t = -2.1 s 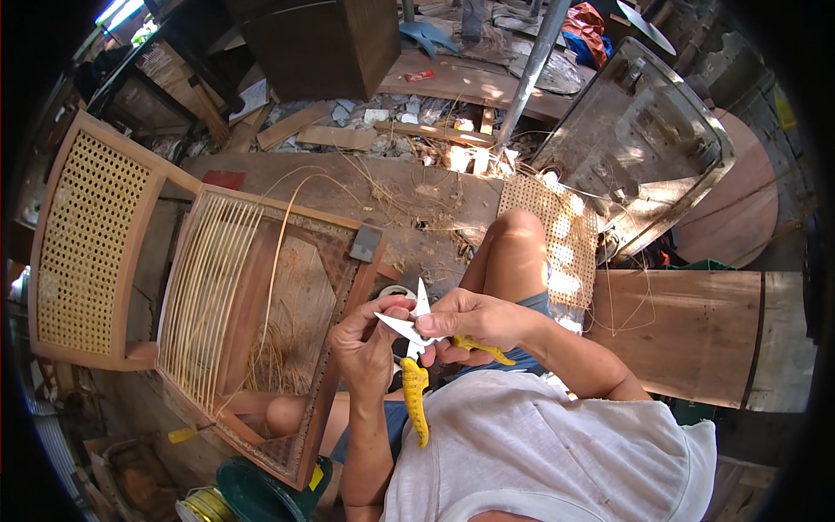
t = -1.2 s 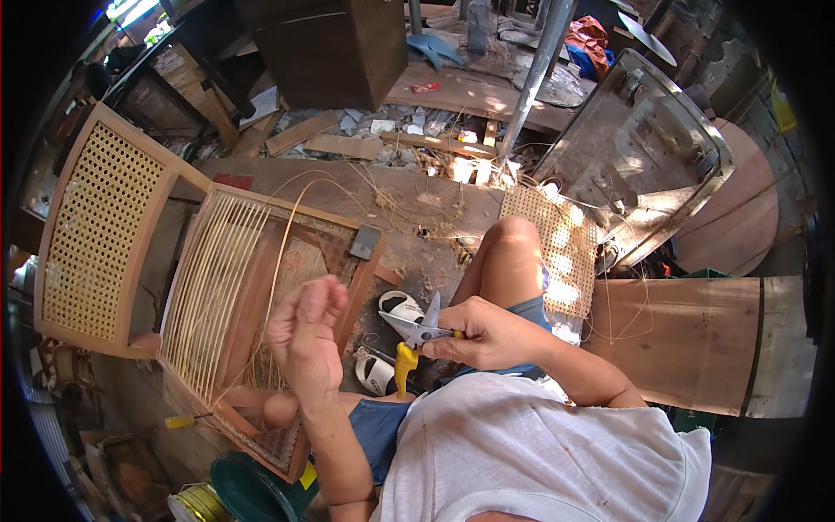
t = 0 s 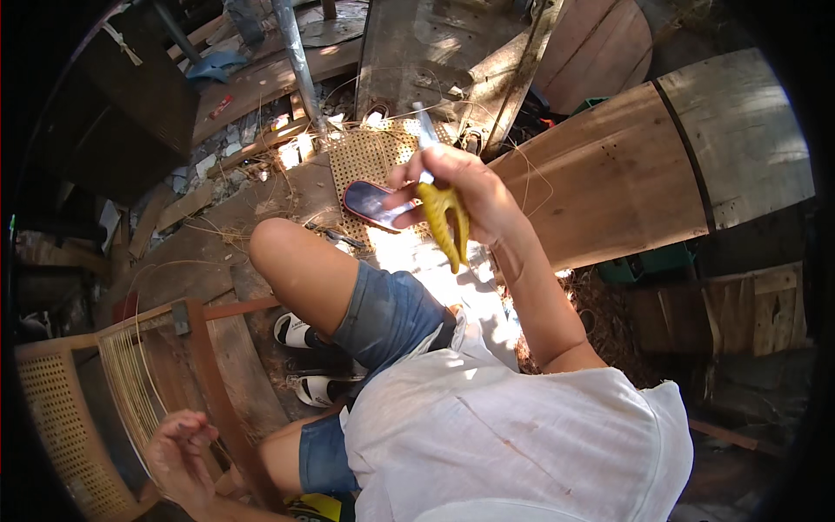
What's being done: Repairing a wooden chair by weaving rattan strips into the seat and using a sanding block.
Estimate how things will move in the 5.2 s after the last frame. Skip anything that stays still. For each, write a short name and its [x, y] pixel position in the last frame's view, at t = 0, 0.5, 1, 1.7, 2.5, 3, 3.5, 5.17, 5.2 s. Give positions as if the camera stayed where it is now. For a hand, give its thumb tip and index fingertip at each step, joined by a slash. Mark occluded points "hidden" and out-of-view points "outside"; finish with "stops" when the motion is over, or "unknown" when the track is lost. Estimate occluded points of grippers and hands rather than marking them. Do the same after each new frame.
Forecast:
yellow-handled snips: [436, 196] hidden hidden [397, 268] stops
small gray sanding block: [181, 317] [181, 317] [181, 317] [247, 275] [414, 205] [412, 222] [389, 203] [282, 165] [280, 161]
navy zip case with red trim: [374, 206] [374, 206] [374, 206] [374, 206] [374, 206] [372, 219] [362, 215] [261, 268] [261, 267]
left hand: [160, 434]/[176, 409] outside/[206, 502] [228, 385]/[185, 380] [265, 301]/[223, 281] [353, 268]/[331, 245] [355, 270]/[338, 251] [340, 253]/[324, 245] [316, 248]/[328, 237] [316, 248]/[326, 236]
right hand: [428, 162]/[405, 184] [391, 261]/[393, 248] [399, 254]/[402, 240] [352, 236]/[346, 250] [413, 203]/[416, 201] [413, 212]/[419, 213] [389, 213]/[396, 202] [290, 175]/[268, 174] [284, 173]/[267, 169]

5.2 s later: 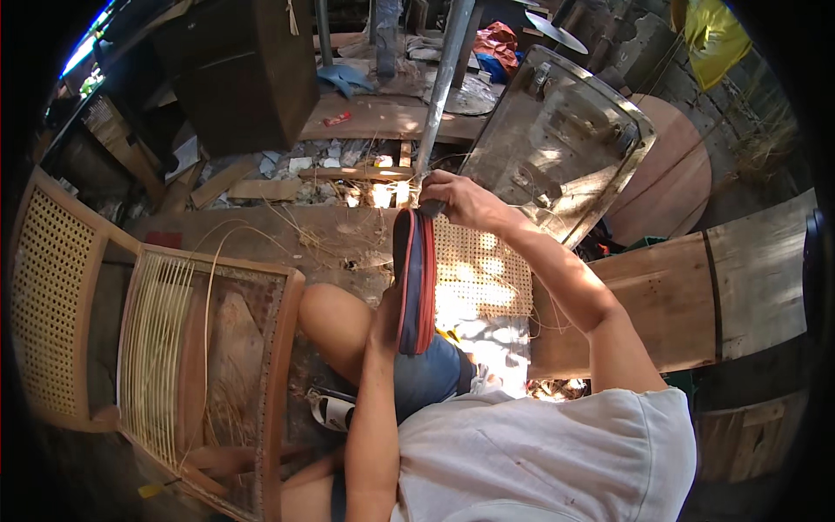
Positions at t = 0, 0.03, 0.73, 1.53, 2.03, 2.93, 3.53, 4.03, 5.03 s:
navy zip case with red trim: [414, 281] [414, 280] [395, 264] [409, 289] [396, 274] [461, 274] [465, 284] stops
long loose rattan strip: [210, 294] [210, 294] [210, 294] [210, 294] [210, 294] [210, 294] [210, 294] [210, 294] [120, 194]
left hand: [416, 287]/[427, 282] [416, 287]/[425, 281] [367, 262]/[397, 250] [383, 262]/[416, 258] [365, 259]/[404, 255] [357, 418]/[379, 413] [263, 517]/[233, 507] [149, 454]/[129, 445] [71, 284]/[70, 272]
right hand: [434, 217]/[416, 207] [431, 214]/[417, 203] [417, 259]/[417, 239] [383, 210]/[382, 213] [445, 326]/[440, 318] [467, 268]/[464, 268] [420, 220]/[418, 217] [161, 398]/[134, 391] [156, 149]/[151, 143]

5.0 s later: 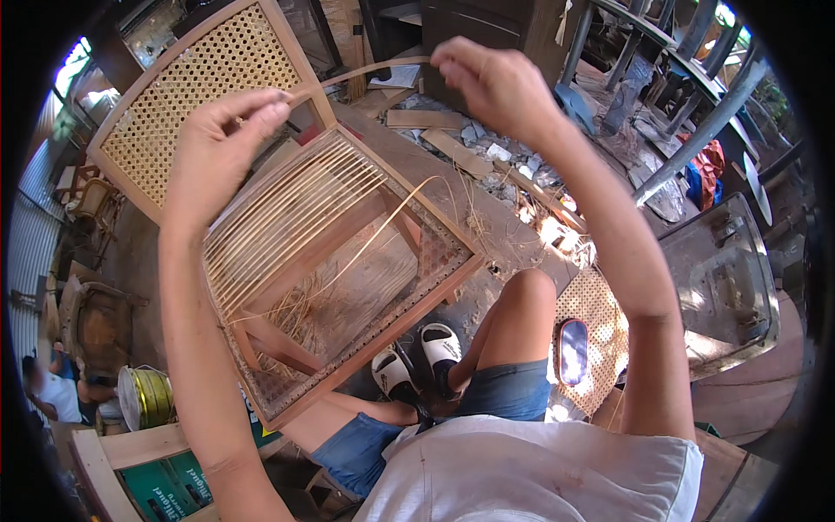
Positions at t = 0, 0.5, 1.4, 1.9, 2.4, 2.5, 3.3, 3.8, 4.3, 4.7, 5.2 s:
long loose rattan strip: [359, 72] [380, 119] [379, 157] [434, 126] outside [481, 78] [135, 370] [391, 114] [409, 196] [407, 162] [439, 206]
left hand: [280, 111]/[282, 100] [311, 151]/[307, 123] [292, 214]/[292, 194] [187, 27]/[194, 19] [87, 482]/[81, 456] [105, 486]/[101, 460] [94, 377]/[91, 358] [113, 490]/[108, 484] [220, 343]/[219, 319] [125, 444]/[124, 433] [218, 374]/[211, 343]
right hand: [445, 69]/[440, 59] [439, 132]/[434, 121] [408, 152]/[407, 145] unknown

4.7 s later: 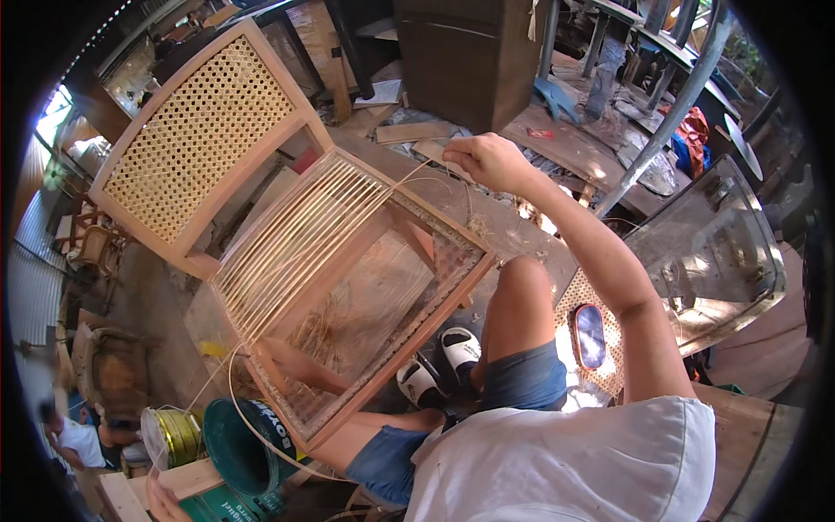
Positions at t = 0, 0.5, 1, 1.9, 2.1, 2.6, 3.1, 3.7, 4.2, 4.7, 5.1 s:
long loose rattan strip: [411, 174] [445, 213] [403, 270] [492, 243] [464, 273] [427, 305] [433, 254] [426, 244] [432, 240] stops
left hand: [159, 481]/[155, 471] [255, 397]/[243, 368] [352, 406]/[362, 416] [423, 221]/[425, 215] [411, 226]/[416, 230] [405, 237]/[412, 236] [408, 228]/[411, 221] [430, 249]/[426, 253] [430, 260]/[413, 219] [434, 261]/[428, 245] [437, 260]/[433, 255]
right hand: [450, 159]/[448, 156] [370, 289]/[339, 289] [450, 161]/[444, 157] [433, 200]/[421, 192] [426, 220]/[421, 206] [420, 258]/[413, 245] [413, 191]/[413, 184] [408, 181]/[410, 177] [409, 180]/[412, 179] [406, 186]/[415, 183] [405, 187]/[417, 185]

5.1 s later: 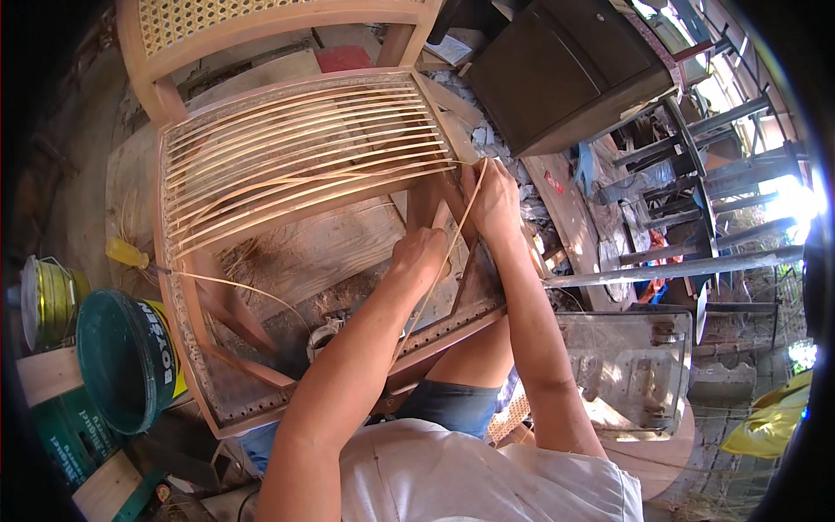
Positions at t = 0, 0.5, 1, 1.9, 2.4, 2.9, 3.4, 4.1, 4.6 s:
long loose rattan strip: [457, 238] [450, 243] [433, 232] [390, 235] [398, 232] [415, 278] [633, 83] [399, 234] [420, 45]
left hand: [441, 258]/[436, 248] [437, 248]/[427, 243] [438, 182]/[438, 189] [354, 220]/[349, 226] [358, 212]/[346, 197] [248, 131]/[249, 146] [386, 122]/[370, 149] [444, 149]/[458, 106] [485, 223]/[482, 230]
right hand: [466, 169]/[476, 175] [466, 172]/[473, 174] [464, 168]/[473, 173] [456, 171]/[463, 170] [451, 153]/[442, 131] [576, 85]/[569, 71] [689, 127]/[691, 116] [471, 160]/[472, 159] [467, 152]/[468, 147]

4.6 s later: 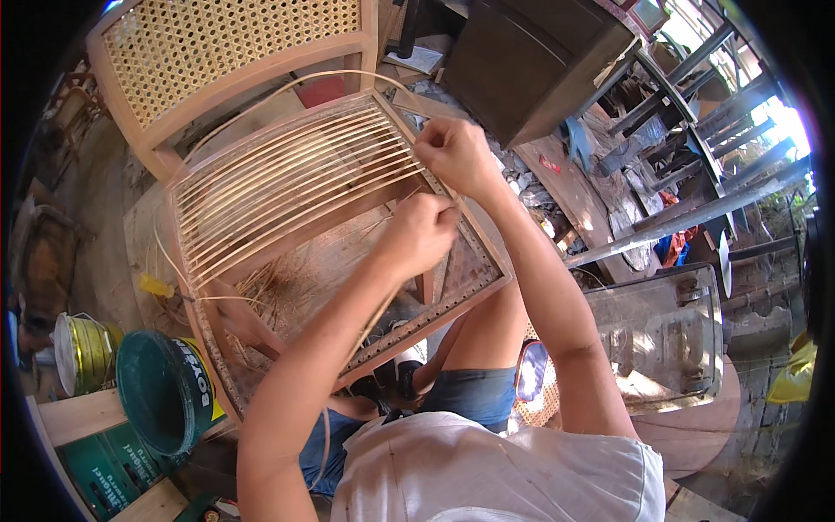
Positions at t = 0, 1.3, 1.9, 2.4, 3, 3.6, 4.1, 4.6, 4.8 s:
long loose rattan strip: [359, 72] [429, 274] [435, 261] [441, 255] [447, 263] [429, 252] [421, 248] [404, 244] [420, 241]
left hand: [453, 211]/[454, 218] [445, 249]/[448, 253] [418, 207]/[419, 208] [422, 186]/[415, 205] [421, 189]/[428, 192] [421, 182]/[426, 183] [419, 183]/[425, 191] [419, 185]/[425, 193] [421, 185]/[424, 179]
right hand: [427, 152]/[429, 148] [436, 153]/[440, 151] [438, 152]/[443, 147] [443, 165]/[445, 153] [443, 165]/[447, 160] [445, 158]/[444, 164] [441, 161]/[440, 156] [436, 170]/[436, 168] [439, 179]/[449, 177]

